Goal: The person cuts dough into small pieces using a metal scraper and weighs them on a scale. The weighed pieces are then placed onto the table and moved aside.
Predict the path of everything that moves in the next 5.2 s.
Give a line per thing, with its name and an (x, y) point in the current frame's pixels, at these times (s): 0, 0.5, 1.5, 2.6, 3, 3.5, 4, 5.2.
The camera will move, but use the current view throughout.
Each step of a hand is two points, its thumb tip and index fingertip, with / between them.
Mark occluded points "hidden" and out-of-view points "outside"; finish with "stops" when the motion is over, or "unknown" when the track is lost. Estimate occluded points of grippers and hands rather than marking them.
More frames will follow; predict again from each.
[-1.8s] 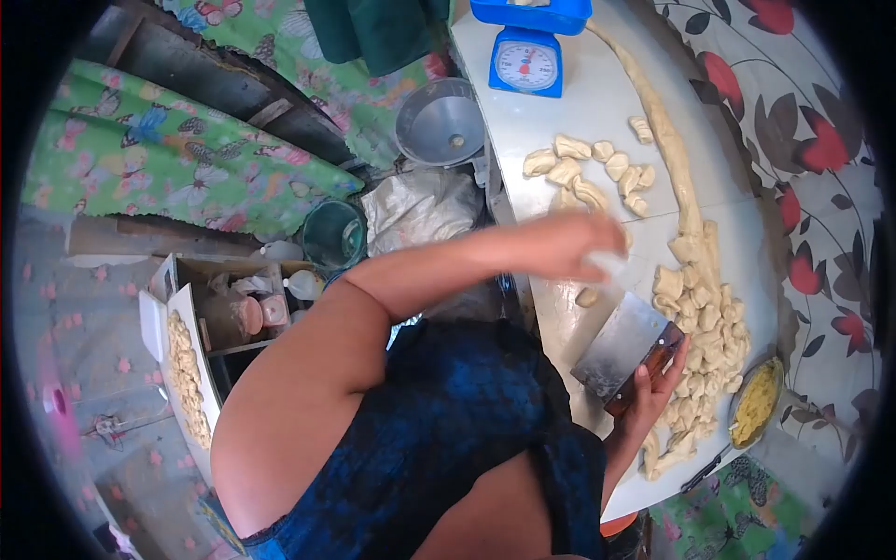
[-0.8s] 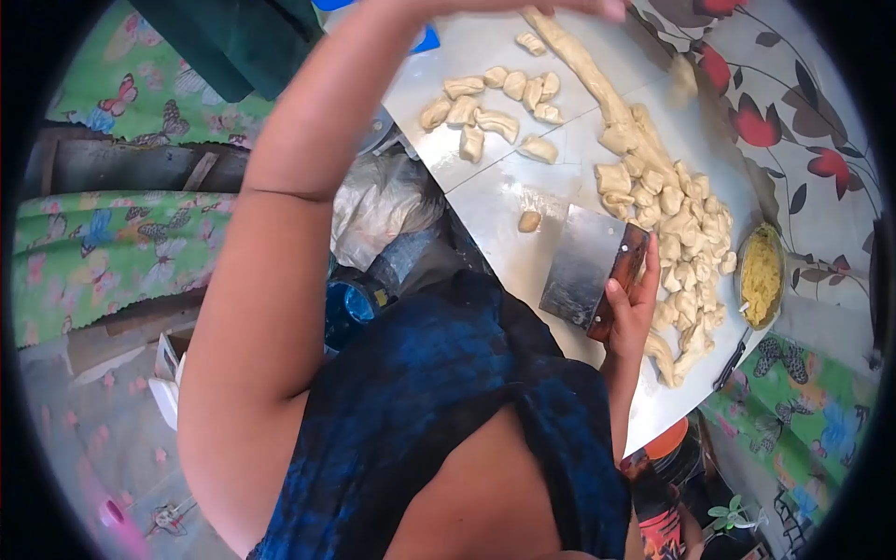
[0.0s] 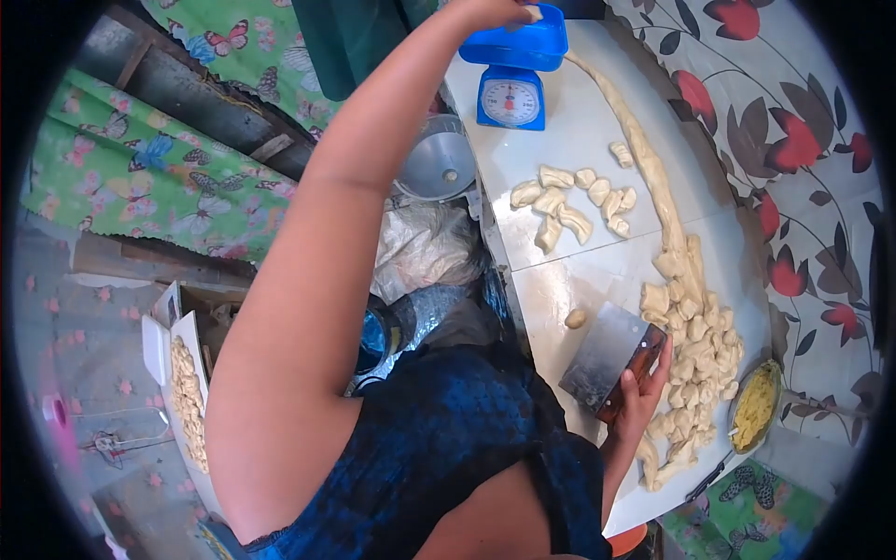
metal dough scraper with wooden handle: (613, 363) (618, 368) (613, 360) (613, 333) (604, 330) (588, 283) (609, 339) hidden
oblong dough piece: (532, 14) (508, 39) stops
small dough lump: (575, 318) (575, 318) hidden hidden (578, 308) (567, 310) (583, 298) (583, 298)
left hand: (533, 19)/(533, 9) (531, 17)/(525, 8) (578, 311)/(589, 300) (577, 314)/(579, 306) (572, 314)/(575, 305) (566, 313)/(567, 300) (489, 13)/outside unknown
right hand: (624, 370)/(667, 336) (627, 377)/(670, 346) (626, 368)/(669, 337) (624, 341)/(665, 308) (612, 331)/(650, 292) (591, 288)/(617, 238) (621, 345)/(659, 313) unknown

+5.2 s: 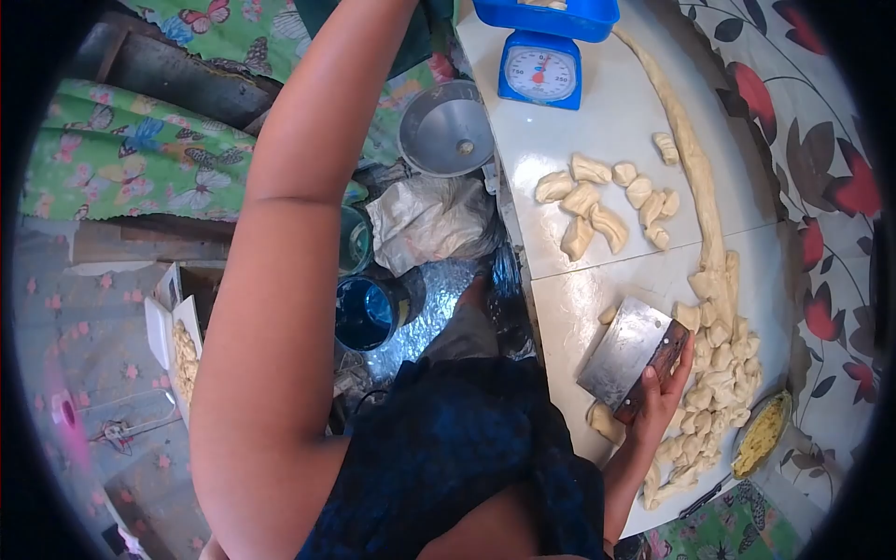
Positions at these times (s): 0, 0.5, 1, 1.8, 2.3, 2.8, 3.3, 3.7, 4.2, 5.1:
metal dough scraper with wooden handle: hidden (634, 357) (646, 367) (664, 420) (653, 393) (646, 343) (659, 337) (655, 346) stops
small dough lump: (609, 314) (609, 314) (609, 314) (609, 314) (609, 314) (609, 314) (609, 314) (609, 314) (602, 316) (602, 268)
long curved dough piece: (609, 227) (609, 227) (609, 227) (609, 227) (609, 227) (645, 202) outside outside stops

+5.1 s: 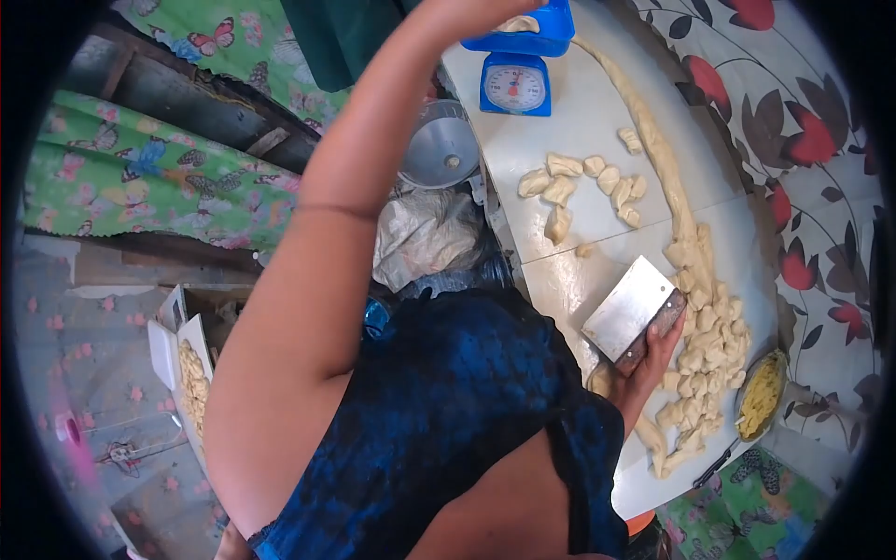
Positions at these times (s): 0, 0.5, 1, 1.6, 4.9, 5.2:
chunky dough piece: (559, 189) (559, 189) (559, 189) hidden (706, 185) hidden
left hand: (546, 9)/outside (503, 10)/outside unknown

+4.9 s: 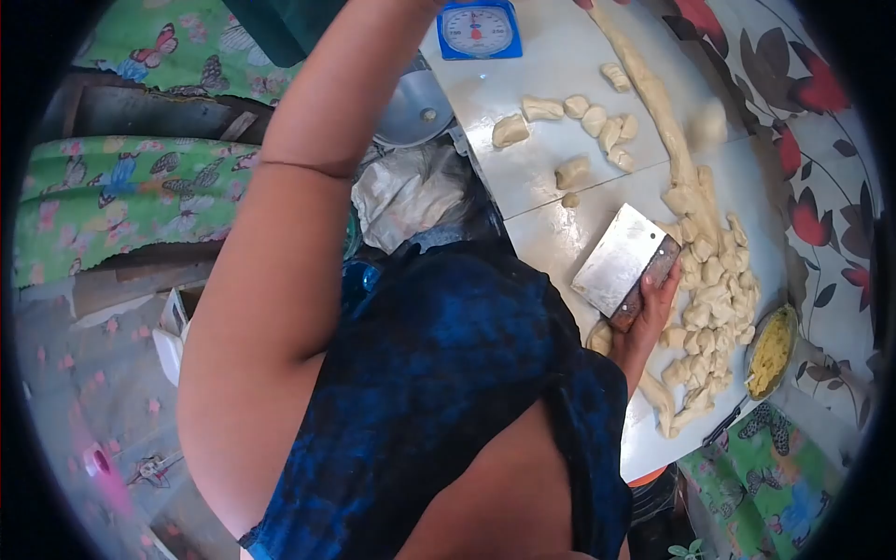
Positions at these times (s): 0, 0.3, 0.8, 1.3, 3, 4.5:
rectangular dough piece: (542, 108) (542, 108) (558, 48) outside hidden hidden
thick dough piece: (573, 174) (573, 174) (573, 174) (573, 174) (573, 174) outside
left hand: outside (532, 142)/(526, 106) (555, 54)/(549, 39) outside unknown

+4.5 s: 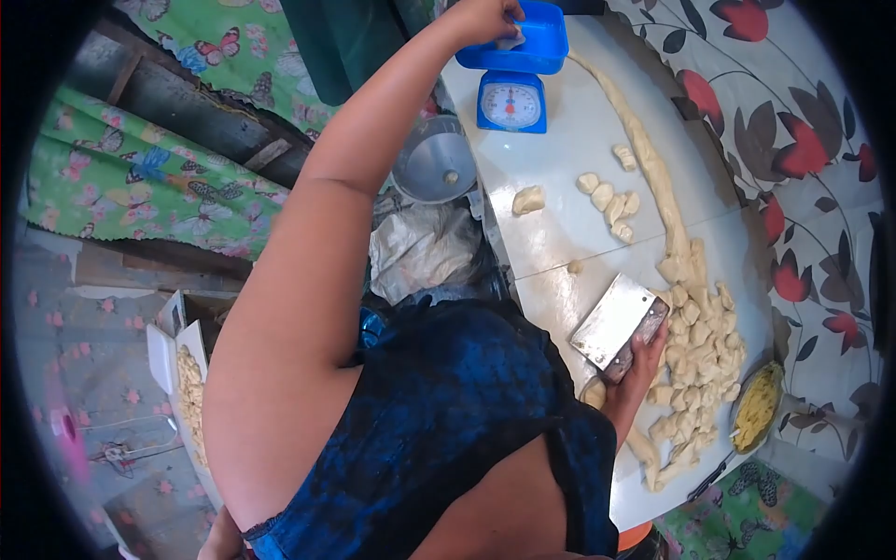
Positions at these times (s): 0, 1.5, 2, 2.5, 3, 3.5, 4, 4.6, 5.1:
oval dough piece: (528, 200) (528, 200) (528, 200) (528, 200) (538, 198) (556, 213) stops
small round dough piece: (602, 196) (602, 196) (602, 196) (602, 196) (602, 196) (602, 196) (602, 196) (606, 199) (593, 66)
small round dough piece: (588, 182) (588, 182) (588, 182) (588, 182) (588, 182) (588, 182) (589, 183) (581, 189) (573, 194)
left hand: (511, 31)/(512, 17) (587, 213)/(601, 186) (508, 44)/(513, 21) unknown

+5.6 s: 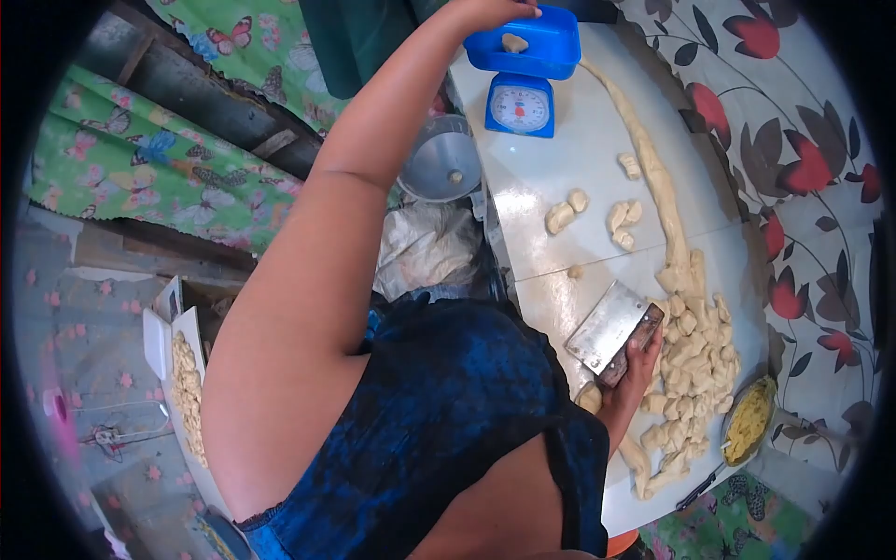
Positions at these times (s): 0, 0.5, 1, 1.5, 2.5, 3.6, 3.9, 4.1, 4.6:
small dough lump: (574, 272) (574, 272) (574, 272) (574, 272) (574, 272) (541, 80) (524, 29) (523, 27) (523, 37)
left hand: (532, 13)/(527, 9) (518, 21)/(513, 10) (514, 52)/(524, 27) (527, 31)/(532, 22) (561, 58)/(567, 43) (526, 24)/(530, 13) (521, 24)/(532, 15) (516, 17)/(532, 9) (512, 9)/(525, 2)

